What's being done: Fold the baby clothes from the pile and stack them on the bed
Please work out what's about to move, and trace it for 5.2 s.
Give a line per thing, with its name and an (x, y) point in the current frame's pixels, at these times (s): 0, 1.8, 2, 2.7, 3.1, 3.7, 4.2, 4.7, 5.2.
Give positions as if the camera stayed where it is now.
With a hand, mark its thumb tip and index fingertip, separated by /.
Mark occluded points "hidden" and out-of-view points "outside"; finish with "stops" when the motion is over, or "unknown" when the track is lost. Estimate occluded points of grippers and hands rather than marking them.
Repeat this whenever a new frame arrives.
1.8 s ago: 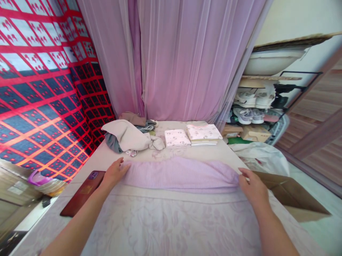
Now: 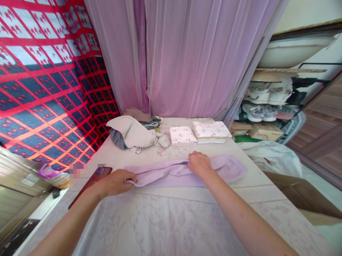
lilac ribbed baby pants: (181, 173) (178, 171) (179, 169) (185, 162) (186, 167) (183, 175) (179, 174) (176, 173) (175, 173)
left hand: (131, 185)/(138, 186) (126, 167)/(122, 157) (147, 180)/(148, 170) (154, 163)/(153, 158) (158, 188)/(161, 183) (161, 179)/(162, 174) (150, 176)/(147, 172) (142, 171)/(137, 172) (132, 171)/(127, 170)
right hand: (190, 162)/(189, 160) (233, 164)/(234, 164) (231, 158)/(230, 156) (225, 161)/(227, 160) (235, 169)/(238, 170) (205, 162)/(201, 158) (185, 152)/(185, 153) (187, 163)/(184, 162) (188, 167)/(184, 162)

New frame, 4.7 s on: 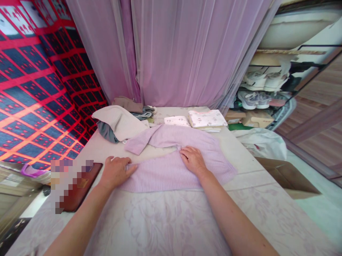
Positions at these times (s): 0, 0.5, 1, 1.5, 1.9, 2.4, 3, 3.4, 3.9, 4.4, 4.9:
lilac ribbed baby pants: (171, 165) (170, 165) (173, 164) (176, 163) (177, 161) (173, 163) stops
left hand: (134, 166)/(130, 166) (124, 166)/(119, 166) (165, 192)/(167, 175) (172, 197)/(174, 175) (177, 200)/(180, 180) (158, 178)/(154, 163) (144, 180)/(139, 165) (135, 178)/(127, 163) unknown
right hand: (182, 154)/(179, 153) (183, 158)/(179, 153) (188, 162)/(184, 156) (225, 158)/(226, 157) (228, 161)/(229, 161) (192, 171)/(190, 160) (184, 174)/(183, 162) (194, 171)/(195, 160) (211, 172)/(209, 165) (221, 172)/(220, 165) (218, 172)/(218, 166)

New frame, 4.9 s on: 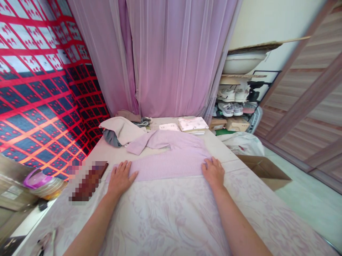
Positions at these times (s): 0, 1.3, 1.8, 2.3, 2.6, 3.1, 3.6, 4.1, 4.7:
right hand: (204, 164)/(204, 160) (204, 164)/(205, 160) (204, 165)/(205, 161) (205, 165)/(206, 162) (205, 166)/(205, 163) (205, 165)/(205, 162) (206, 165)/(206, 161) (198, 140)/(197, 138) (194, 137)/(193, 137)

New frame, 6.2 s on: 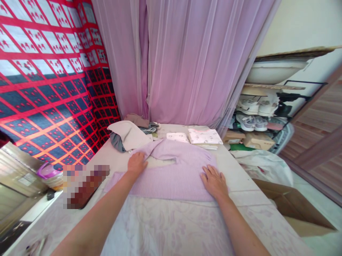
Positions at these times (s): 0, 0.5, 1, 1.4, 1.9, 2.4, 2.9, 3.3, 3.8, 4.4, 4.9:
lilac ribbed baby pants: (174, 174) (173, 173) (173, 172) (169, 180) (170, 180) (169, 181) (170, 182) (169, 181) (168, 180) (169, 179) (171, 178)
left hand: (145, 162)/(143, 158) (139, 153)/(140, 153) (121, 137)/(122, 137) (114, 172)/(115, 174) (112, 182)/(116, 176) (108, 181)/(116, 169) (115, 179)/(123, 169) (139, 184)/(140, 173) (140, 184)/(143, 174) (148, 195)/(148, 190) (155, 190)/(155, 193)
right hand: (203, 174)/(203, 168) (213, 156)/(211, 149) (222, 163)/(218, 160) (228, 188)/(223, 185) (236, 190)/(226, 187) (213, 173)/(211, 167) (209, 167)/(203, 160) (177, 166)/(172, 167) (182, 159)/(180, 160) (208, 194)/(204, 192) (222, 195)/(213, 192)

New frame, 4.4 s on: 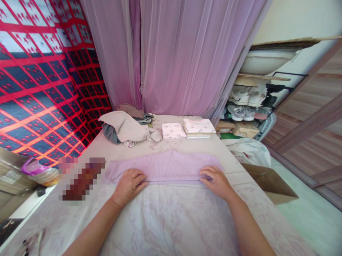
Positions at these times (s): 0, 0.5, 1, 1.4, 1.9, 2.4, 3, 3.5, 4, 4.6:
left hand: (147, 182)/(147, 178) (154, 178)/(153, 181) (154, 179)/(153, 181) (155, 180)/(153, 181) (154, 174)/(152, 162) (154, 174)/(152, 162) unknown
right hand: (202, 177)/(199, 176) (214, 178)/(207, 175) (216, 179)/(210, 178) (214, 180)/(208, 179) (188, 165)/(188, 157) (195, 162)/(198, 156) (174, 151)/(175, 152) (175, 153)/(173, 148) (168, 170)/(168, 161) (165, 180)/(163, 182)

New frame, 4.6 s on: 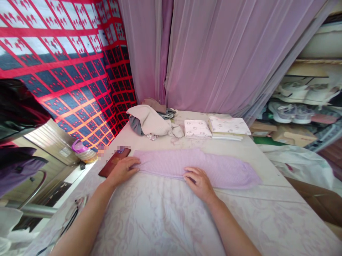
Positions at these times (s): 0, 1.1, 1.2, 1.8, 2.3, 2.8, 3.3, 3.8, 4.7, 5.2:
lilac ribbed baby pants: (187, 163) (187, 164) (187, 164) (187, 164) (188, 163) (187, 162) (195, 143) (192, 164) (187, 164) (191, 163)
left hand: (139, 169)/(141, 163) (158, 167)/(156, 155) (158, 168)/(155, 155) (156, 166)/(154, 153) (148, 153)/(148, 149) (143, 155)/(142, 154) (141, 140)/(141, 139) (140, 153)/(142, 153) (143, 148)/(139, 147) (143, 146)/(142, 142)
right hand: (186, 176)/(183, 177) (181, 176)/(180, 165) (183, 178)/(182, 166) (243, 169)/(249, 167) (243, 159)/(243, 153) (240, 164)/(233, 160) (271, 162)/(260, 153) (267, 188)/(254, 180) unknown

